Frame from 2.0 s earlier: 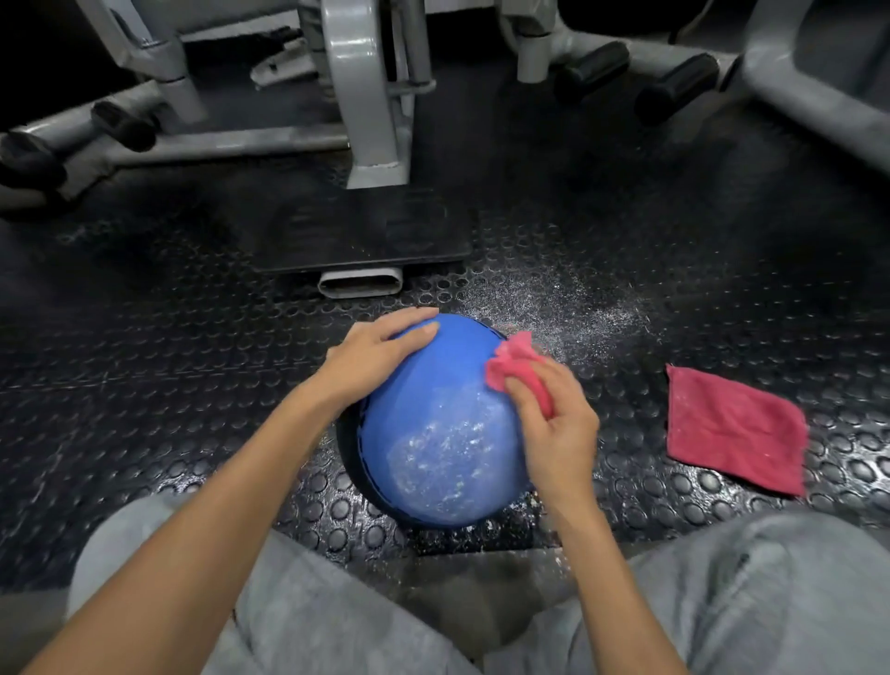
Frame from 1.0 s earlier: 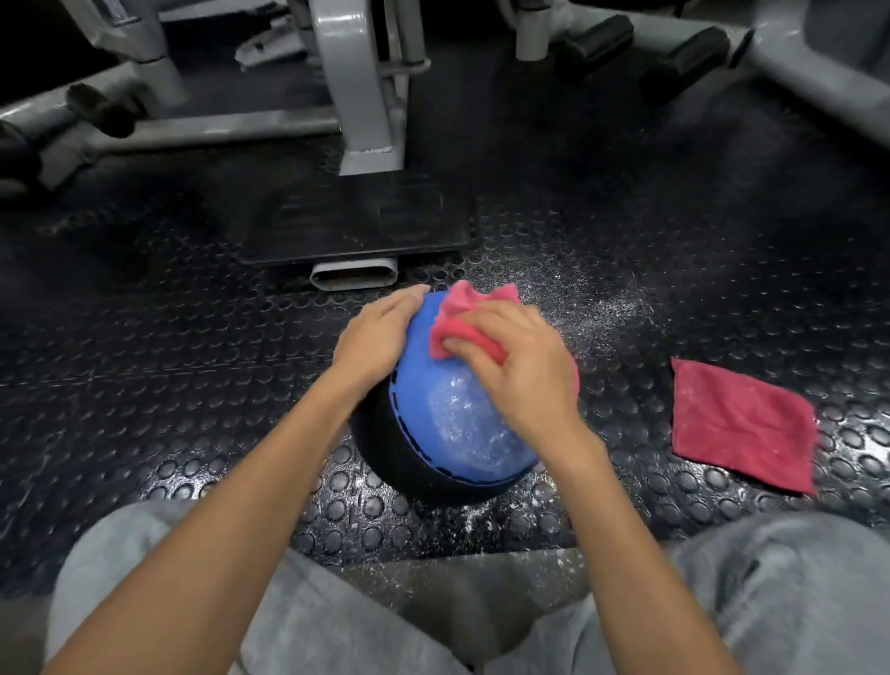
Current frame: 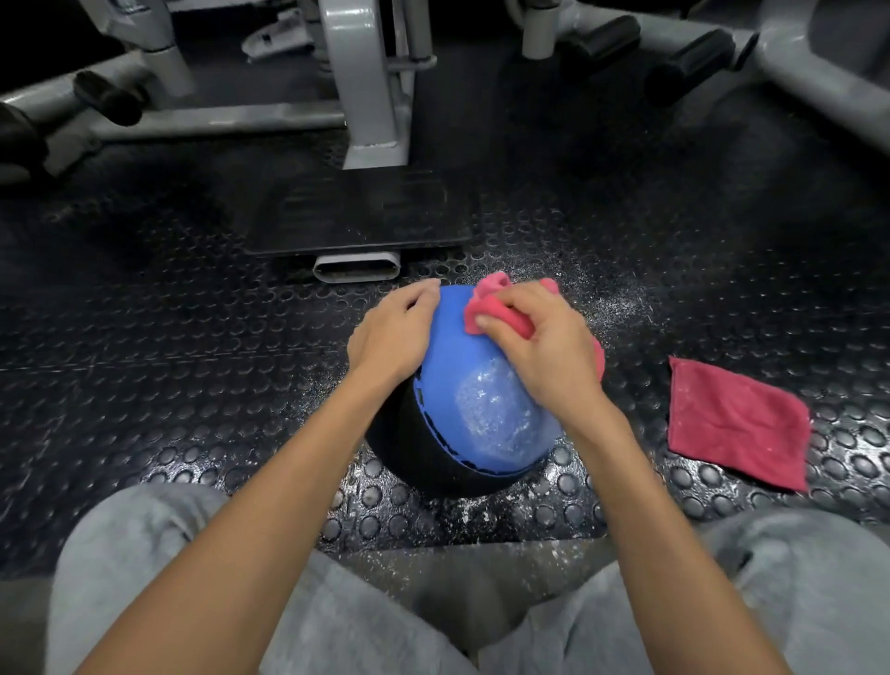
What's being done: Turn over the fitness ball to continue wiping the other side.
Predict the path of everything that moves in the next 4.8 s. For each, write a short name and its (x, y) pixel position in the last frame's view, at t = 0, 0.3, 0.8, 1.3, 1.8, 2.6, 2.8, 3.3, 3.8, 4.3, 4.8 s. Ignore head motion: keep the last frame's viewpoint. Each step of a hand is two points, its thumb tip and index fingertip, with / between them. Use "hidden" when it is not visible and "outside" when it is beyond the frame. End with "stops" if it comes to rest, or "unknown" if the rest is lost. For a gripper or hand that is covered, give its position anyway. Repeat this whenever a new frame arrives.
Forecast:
blue and black medicine ball: (466, 391) (458, 390) (459, 388) (454, 387) (449, 388) (462, 386) (457, 383) (459, 381) (465, 385) (455, 386) (418, 397)
crumpled pink cloth: (510, 312) (563, 374) (530, 335) (475, 325) (454, 347) (520, 312) (460, 382) (528, 315) (529, 311) (491, 357) (448, 316)
left hand: (429, 283)/(440, 272) (417, 282)/(429, 273) (430, 283)/(450, 285) (424, 285)/(434, 281) (444, 282)/(452, 280) (437, 281)/(443, 272) (431, 281)/(438, 274) (432, 276)/(438, 270) (435, 282)/(436, 274) (426, 281)/(438, 278) (337, 326)/(353, 310)
right hand: (474, 313)/(474, 307) (548, 328)/(537, 322) (514, 338)/(508, 327) (453, 350)/(444, 347) (428, 401)/(420, 398) (499, 320)/(495, 315) (421, 460)/(416, 454) (508, 319)/(499, 313) (509, 315)/(500, 306) (481, 386)/(471, 374) (429, 325)/(420, 314)

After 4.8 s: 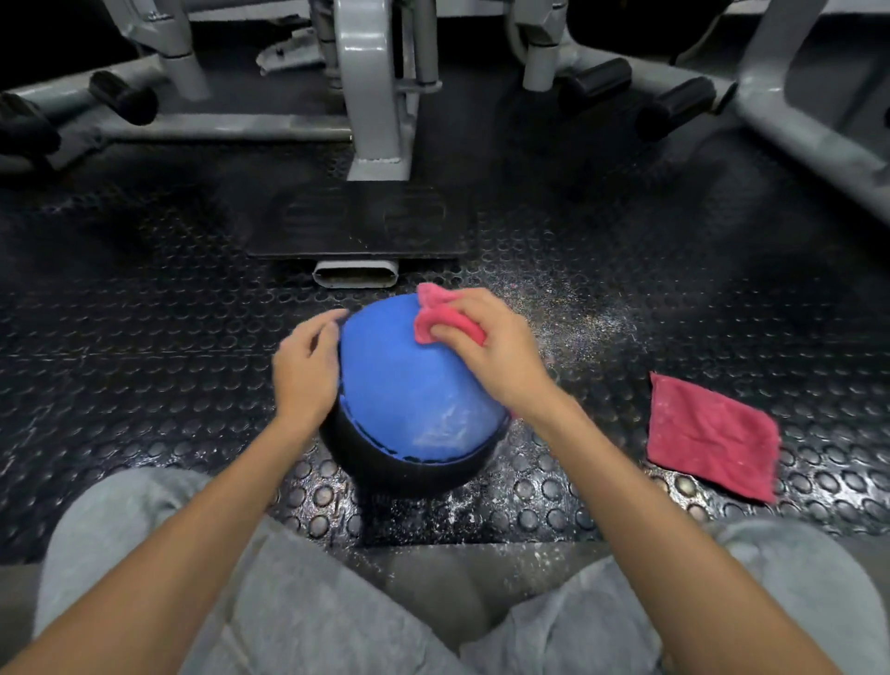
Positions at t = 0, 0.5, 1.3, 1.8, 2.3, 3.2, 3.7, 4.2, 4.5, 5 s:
blue and black medicine ball: (414, 394) (394, 384) (394, 364) (401, 365) (395, 366) (393, 367) stops
crumpled pink cloth: (448, 317) (483, 342) (434, 340) (475, 319) (474, 343) (430, 282) (445, 298) (464, 306) (425, 291) (447, 307)
left hand: (340, 323)/(356, 309) (364, 311)/(370, 287) (361, 275)/(367, 263) (374, 278)/(375, 264) (365, 282)/(365, 266) (357, 290)/(357, 272) (359, 289)/(363, 271) (360, 305)/(360, 285) (356, 302)/(357, 281) (369, 302)/(370, 282)
right hand: (429, 324)/(421, 314) (462, 312)/(456, 308) (375, 368)/(379, 359) (461, 312)/(461, 316) (471, 306)/(467, 303) (386, 303)/(429, 248) (428, 296)/(438, 277) (457, 290)/(454, 293) (394, 316)/(418, 286) (395, 357)/(424, 320)

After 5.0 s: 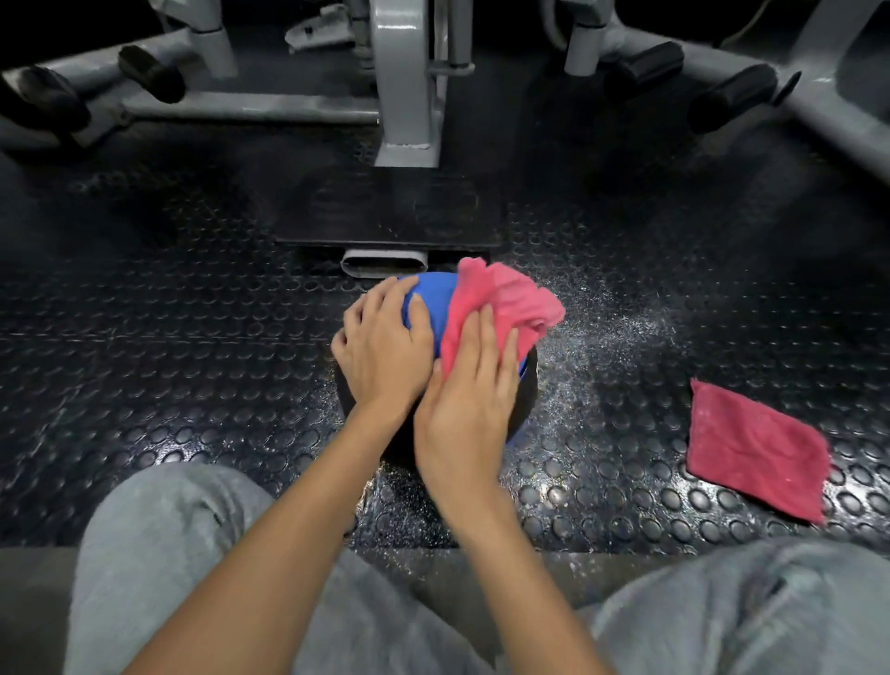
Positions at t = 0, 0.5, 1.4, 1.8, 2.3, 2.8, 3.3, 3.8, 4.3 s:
blue and black medicine ball: (438, 373) (433, 371) (446, 392) (463, 386) (459, 389) (455, 377) (454, 371) (461, 368) (463, 365)
crumpled pink cloth: (496, 306) (496, 292) (501, 325) (520, 309) (553, 331) (531, 343) (523, 341) (557, 353) (566, 356)
left hand: (411, 298)/(411, 276) (404, 299)/(399, 278) (449, 350)/(440, 325) (476, 307)/(452, 293) (482, 301)/(454, 276) (461, 277)/(443, 270) (456, 269)/(437, 270) (483, 271)/(451, 269) (481, 268)/(444, 269)
right hand: (441, 358)/(470, 319) (481, 304)/(500, 278) (478, 361)/(492, 316) (523, 313)/(519, 294) (559, 318)/(543, 318) (532, 342)/(536, 323) (508, 351)/(537, 318) (557, 339)/(564, 330) (570, 348)/(561, 338)

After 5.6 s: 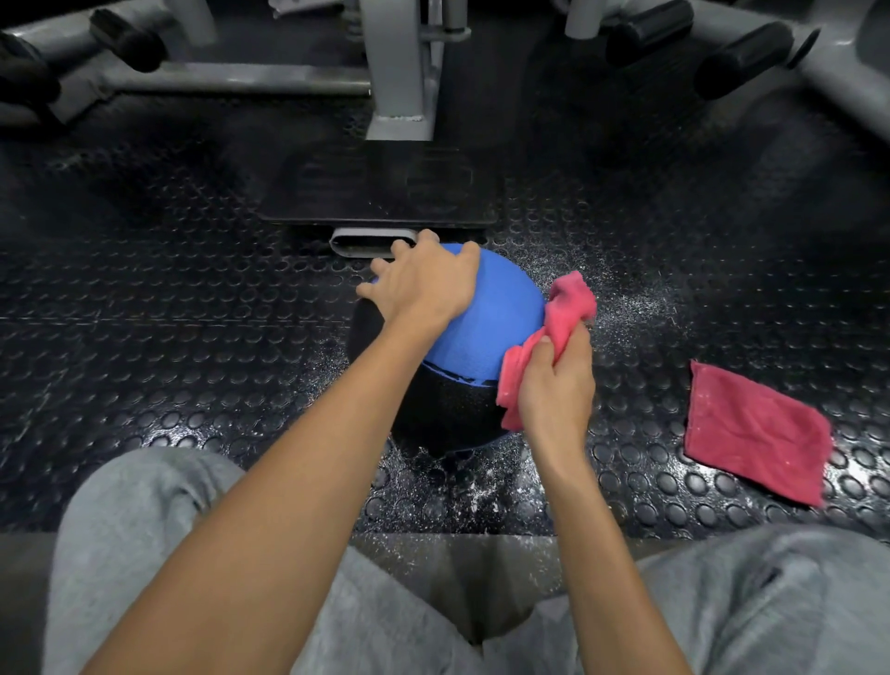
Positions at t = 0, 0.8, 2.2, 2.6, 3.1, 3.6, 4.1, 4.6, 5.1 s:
blue and black medicine ball: (448, 347) (443, 348) (450, 350) (446, 351) (452, 354) (440, 362) (433, 351) stops
crumpled pink cloth: (547, 337) (543, 332) (540, 298) (510, 290) (533, 303) (543, 314) (501, 300) (495, 334) (514, 336)
left hand: (466, 244)/(433, 245) (451, 244)/(418, 248) (457, 249)/(423, 248) (453, 248)/(419, 246) (464, 255)/(432, 247) (440, 263)/(420, 255) (409, 247)/(393, 253) (390, 243)/(379, 254) (418, 248)/(396, 251)
right hand: (550, 331)/(554, 314) (551, 323)/(551, 308) (544, 276)/(524, 266) (518, 278)/(520, 261) (538, 279)/(527, 268) (546, 299)/(528, 299) (505, 290)/(509, 271) (481, 356)/(519, 318) (502, 357)/(535, 319)

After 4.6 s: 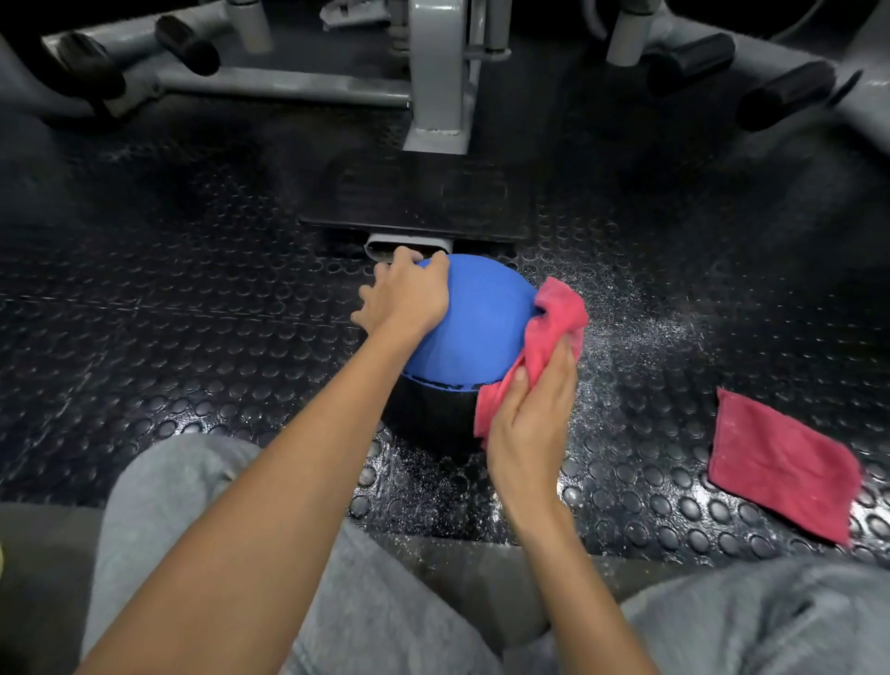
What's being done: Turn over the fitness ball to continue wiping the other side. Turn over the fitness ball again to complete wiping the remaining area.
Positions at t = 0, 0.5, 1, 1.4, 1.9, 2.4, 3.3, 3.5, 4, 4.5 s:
blue and black medicine ball: (466, 355) (467, 358) (491, 365) (487, 369) (485, 360) (480, 352) (412, 368) (400, 347) (395, 345) (407, 381)
crumpled pink cloth: (535, 347) (554, 349) (564, 302) (557, 317) (666, 298) (675, 308) (474, 298) (463, 315) (471, 290) (482, 330)
left hand: (436, 252)/(422, 262) (463, 258)/(439, 259) (510, 270)/(482, 261) (501, 275)/(482, 266) (484, 261)/(468, 257) (474, 250)/(466, 259) (409, 310)/(403, 269) (391, 262)/(387, 250) (376, 263)/(368, 246) (413, 332)/(386, 281)
right hand: (522, 366)/(559, 332) (541, 369)/(574, 335) (577, 287)/(583, 261) (537, 326)/(554, 291) (700, 270)/(678, 268) (713, 282)/(695, 276) (464, 273)/(459, 265) (454, 310)/(463, 290) (467, 256)/(460, 255) (476, 306)/(479, 293)

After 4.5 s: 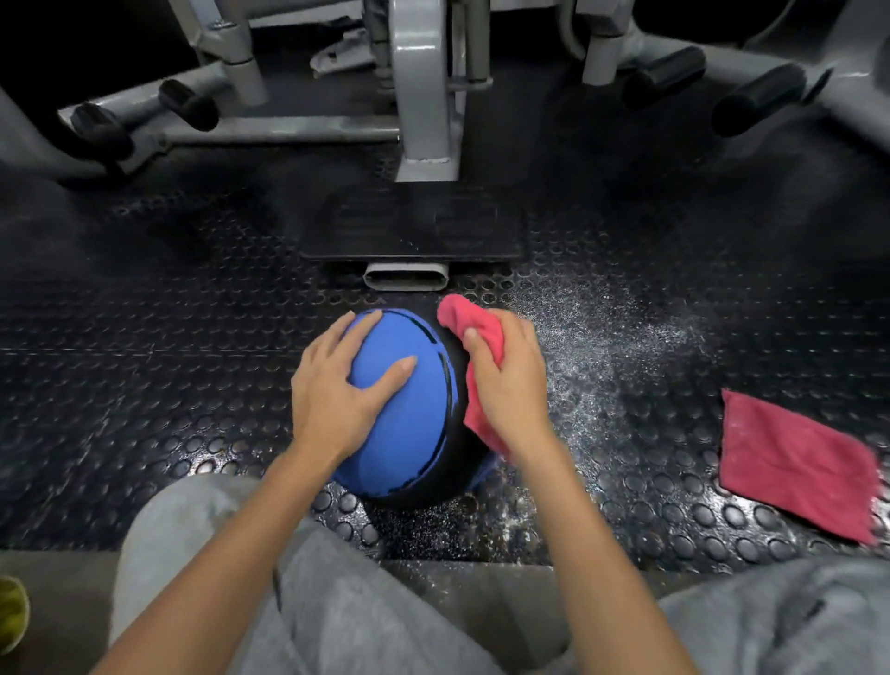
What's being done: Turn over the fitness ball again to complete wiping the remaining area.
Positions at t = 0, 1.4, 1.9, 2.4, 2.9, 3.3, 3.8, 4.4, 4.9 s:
blue and black medicine ball: (406, 406) (433, 388) (455, 415) (453, 373) (451, 329) (462, 315) (467, 306) stops
crumpled pink cloth: (476, 351) (445, 389) (560, 386) (604, 366) (510, 279) (525, 269) (470, 260) (515, 263) (498, 264)
left hand: (407, 359)/(381, 311) (420, 279)/(412, 294) (466, 307)/(473, 297) (436, 301)/(458, 277) (448, 238)/(445, 237) (465, 235)/(460, 224) (451, 236)/(434, 240) (449, 222)/(436, 221) (449, 222)/(431, 223)
right hand: (468, 328)/(470, 315) (419, 430)/(419, 399) (541, 352)/(539, 358) (612, 322)/(599, 326) (503, 258)/(501, 250) (523, 247)/(520, 245) (473, 282)/(471, 259) (493, 240)/(508, 214) (479, 261)/(474, 247)

